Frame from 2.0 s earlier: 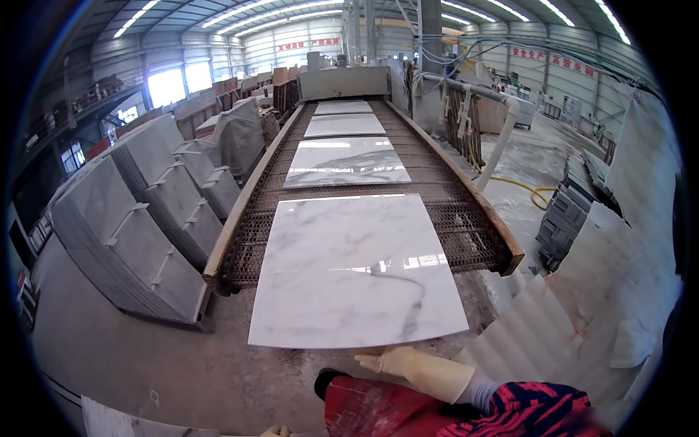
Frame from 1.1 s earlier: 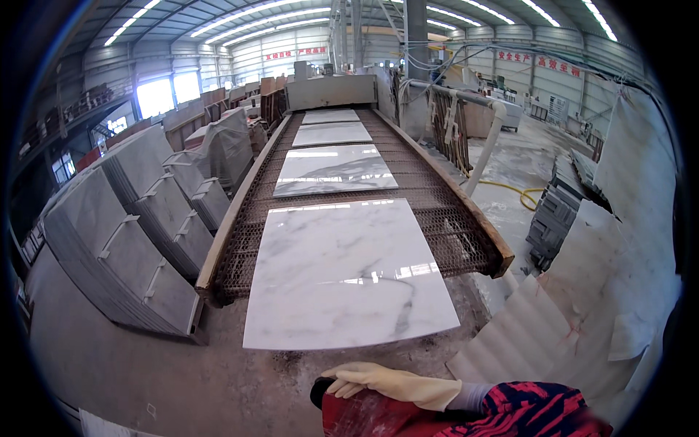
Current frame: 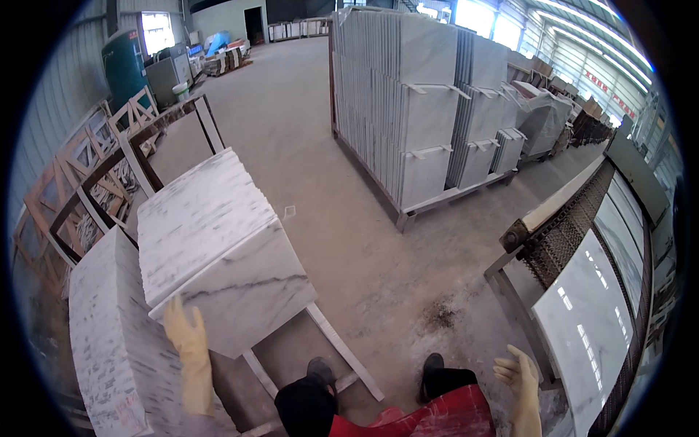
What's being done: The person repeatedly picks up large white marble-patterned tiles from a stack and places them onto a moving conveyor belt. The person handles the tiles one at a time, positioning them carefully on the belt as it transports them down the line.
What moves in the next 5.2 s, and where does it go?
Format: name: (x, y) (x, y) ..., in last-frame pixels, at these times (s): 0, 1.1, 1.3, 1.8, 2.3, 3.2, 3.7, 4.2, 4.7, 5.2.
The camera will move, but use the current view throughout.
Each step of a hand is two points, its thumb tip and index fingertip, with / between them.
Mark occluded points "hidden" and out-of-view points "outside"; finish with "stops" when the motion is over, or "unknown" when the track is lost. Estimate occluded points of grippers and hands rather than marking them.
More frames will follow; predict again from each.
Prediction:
white marble tile with a long dark vein: (242, 288) (265, 330) (269, 335) (306, 346) (390, 361) (391, 365) (381, 369) (387, 368) (404, 376) (404, 370)
left hand: (192, 308)/(176, 297) (170, 367)/(178, 362) (177, 375)/(188, 371) (194, 370)/(201, 372) (295, 327)/(293, 335) (290, 307)/(288, 310) (284, 306)/(289, 304) (287, 314)/(291, 308) (304, 352)/(307, 334) (292, 331)/(294, 316)
right hand: (525, 352)/(511, 350) (352, 294)/(353, 289) (316, 283)/(329, 280) (376, 317)/(375, 324) (472, 372)/(468, 378) (478, 376)/(459, 371) (455, 389)/(451, 372) (445, 385)/(452, 370) (424, 382)/(428, 369) (429, 383)/(430, 371)

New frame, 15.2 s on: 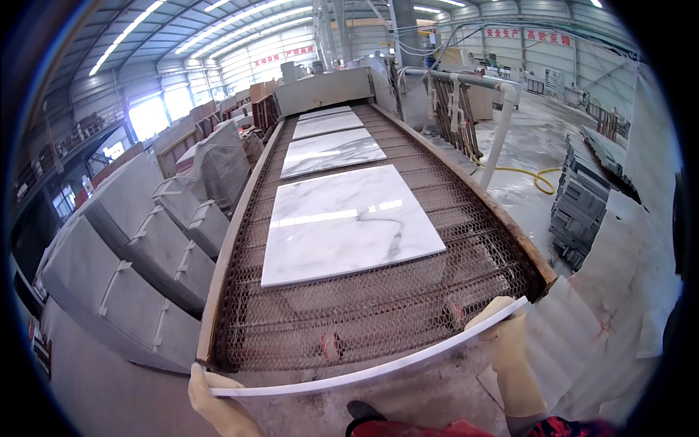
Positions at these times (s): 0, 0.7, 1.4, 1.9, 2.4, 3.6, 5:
white marble tile with a long dark vein: (371, 377) (380, 315) (373, 328) (375, 336) (374, 336) (376, 367) (371, 355)
left hand: (192, 370)/(213, 386) (214, 269)/(230, 287) (233, 333)/(231, 329) (283, 424)/(297, 427) (289, 421)/(298, 427) outside outside/(260, 433)
right hand: (481, 334)/(485, 324) (478, 266)/(470, 242) (443, 244)/(443, 234) (459, 243)/(455, 236) (491, 352)/(482, 355) (495, 382)/(478, 384) (439, 403)/(419, 408)

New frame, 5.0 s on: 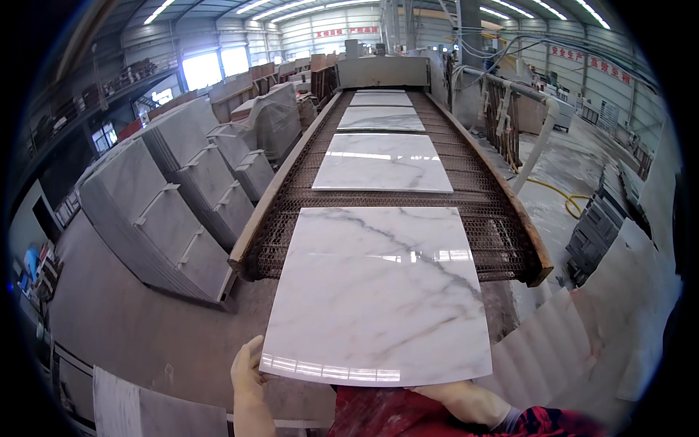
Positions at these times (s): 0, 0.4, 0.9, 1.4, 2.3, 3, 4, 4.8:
white marble tile with a long dark vein: (379, 286) (380, 282) (378, 281) (384, 280) (382, 276) (385, 266) (377, 258) (374, 247)
left hand: (245, 345)/(261, 341) (256, 403)/(271, 413) (269, 411)/(273, 419) (282, 407)/(284, 414) (281, 410)/(281, 418) (290, 403)/(288, 411) (288, 422)/(287, 433) (286, 419)/(282, 430)
right hand: (427, 352)/(408, 355) (429, 349)/(410, 352) (436, 350)/(416, 353) (443, 355)/(424, 356) (443, 355)/(423, 356) (436, 332)/(417, 330) (417, 336)/(397, 337) (406, 335)/(390, 339)

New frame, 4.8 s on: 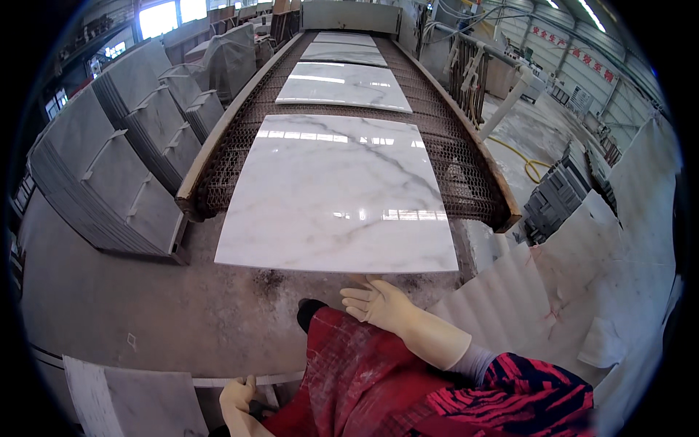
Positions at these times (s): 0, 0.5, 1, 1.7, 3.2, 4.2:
left hand: (252, 377)/(250, 391) (250, 376)/(252, 390) (250, 375)/(249, 383) (336, 362)/(330, 373) (142, 417)/(132, 385) outside
right hand: (371, 276)/(353, 280) (370, 273)/(345, 278) (370, 270)/(335, 275) (235, 345)/(221, 317) outside (222, 371)/(226, 376)

